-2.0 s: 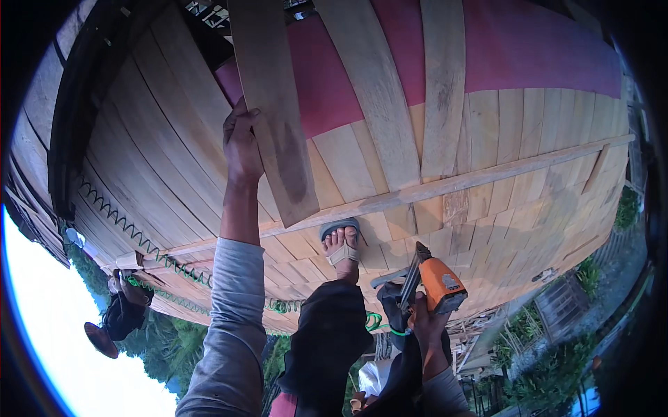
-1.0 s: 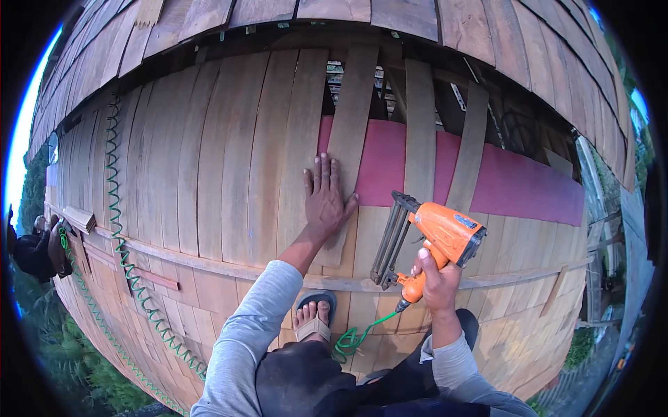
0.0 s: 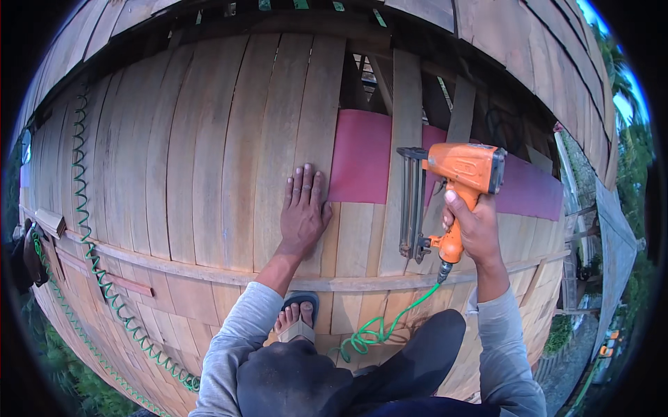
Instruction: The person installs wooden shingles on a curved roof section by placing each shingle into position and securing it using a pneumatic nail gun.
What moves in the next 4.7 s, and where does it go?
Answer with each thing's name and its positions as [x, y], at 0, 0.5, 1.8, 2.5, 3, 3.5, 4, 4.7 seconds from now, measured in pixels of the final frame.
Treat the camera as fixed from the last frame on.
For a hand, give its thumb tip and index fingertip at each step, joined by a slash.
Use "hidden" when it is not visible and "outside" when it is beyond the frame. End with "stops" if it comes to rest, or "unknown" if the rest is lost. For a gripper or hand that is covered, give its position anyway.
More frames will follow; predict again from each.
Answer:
orange pneumatic nail gun: [454, 186] [358, 47] [348, 117] [309, 199] [335, 203] [435, 252] [465, 287] [456, 297]
wooden shingle with dark stain: [316, 146] [317, 139] [310, 162] [315, 153] stops
long wooden shingle: [460, 123] [460, 123] [460, 123] [460, 123] [460, 123] [460, 123] [460, 123] [460, 186]
green coiled air hose: [371, 334] [359, 235] [380, 286] [372, 317] [383, 330] [397, 351] [384, 361] [373, 359]
left hand: [327, 202]/[318, 171] [327, 203]/[316, 174] [317, 241]/[299, 209] [303, 251]/[256, 220] [292, 253]/[249, 220] [310, 245]/[272, 204] [402, 242]/[409, 221] [459, 185]/[460, 152]
right hand: [448, 192]/[446, 186] [336, 18]/[338, 16] [341, 132]/[350, 126] [317, 223]/[321, 206] [341, 229]/[346, 215] [423, 267]/[426, 254] [455, 293]/[453, 294] [449, 299]/[452, 295]

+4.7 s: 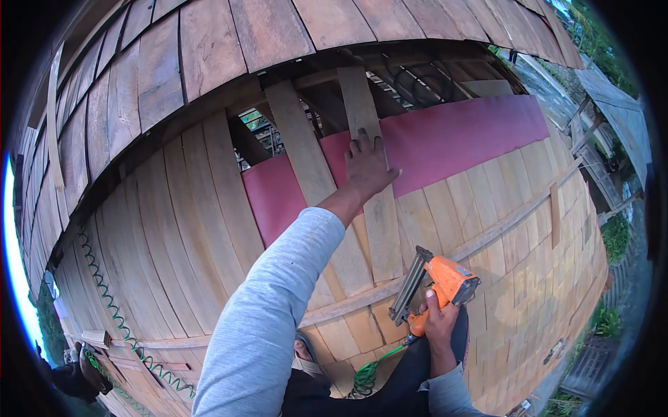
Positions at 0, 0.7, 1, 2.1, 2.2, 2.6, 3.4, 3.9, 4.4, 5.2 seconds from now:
orange pneumatic nail gun: [438, 286] [436, 287] [441, 288] [450, 286] [450, 286] [448, 285] [316, 141] [300, 174] [232, 109] [235, 110]
long wooden shingle: [374, 177] [363, 192] [371, 222] [278, 227] [275, 217] [272, 203] [277, 202] [273, 203] [269, 205] [266, 204]
green coiled air hose: [365, 376] [358, 382] [361, 380] [359, 380] [358, 379] [360, 379] [347, 315] [329, 309] [323, 270] [330, 260]
left hand: [392, 170]/[375, 137] [292, 143]/[275, 131] [378, 224]/[373, 189] [280, 199]/[277, 182] [282, 201]/[278, 184] [290, 202]/[281, 183] [293, 195]/[273, 170] unknown
right hand: [430, 291]/[434, 285] [433, 289]/[433, 281] [436, 289]/[435, 281] [447, 287]/[450, 277] [447, 287]/[450, 277] [443, 288]/[447, 277] [308, 155]/[318, 154] [267, 148]/[271, 146] [216, 112]/[224, 105] [221, 113]/[215, 103]

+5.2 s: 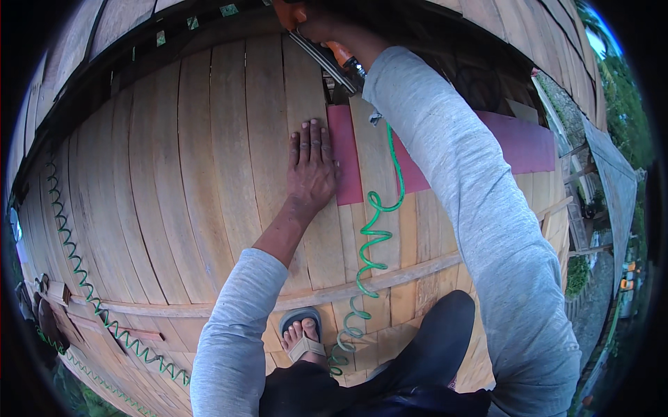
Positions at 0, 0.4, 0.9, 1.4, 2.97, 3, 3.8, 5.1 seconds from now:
orange pneumatic nail gun: [313, 36] [343, 59] [349, 58] [350, 210] [451, 252] [452, 253] [437, 252] [432, 250]
long wide wooden shingle: [375, 162] [375, 162] [375, 162] [375, 162] [367, 161] [366, 160] [358, 170] [366, 187]
green coiled air hose: [373, 235] [379, 239] [382, 250] [390, 330] [386, 360] [386, 359] [411, 332] [382, 366]
left hand: [336, 159]/[322, 126] [341, 158]/[328, 124] [348, 183]/[334, 147] [356, 295]/[342, 259] [370, 60]/[336, 44] [380, 65]/[348, 48] [350, 79]/[337, 61] [406, 79]/[385, 54]
right hand: [297, 34]/[290, 20] [309, 30]/[310, 27] [326, 42]/[335, 40] [352, 237]/[353, 217] [449, 250]/[445, 248] [454, 252]/[450, 250] [448, 249]/[440, 246] [440, 247]/[433, 245]

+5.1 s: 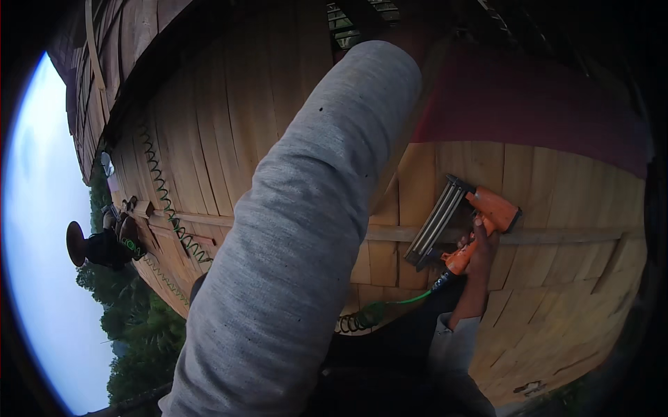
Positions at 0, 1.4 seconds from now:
orange pneumatic nail gun: [472, 219] [493, 227]
long wide wooden shingle: [407, 130] [383, 109]
left hand: [446, 18]/outside [411, 81]/[389, 38]
right hand: [478, 218]/[477, 214] [500, 224]/[501, 217]

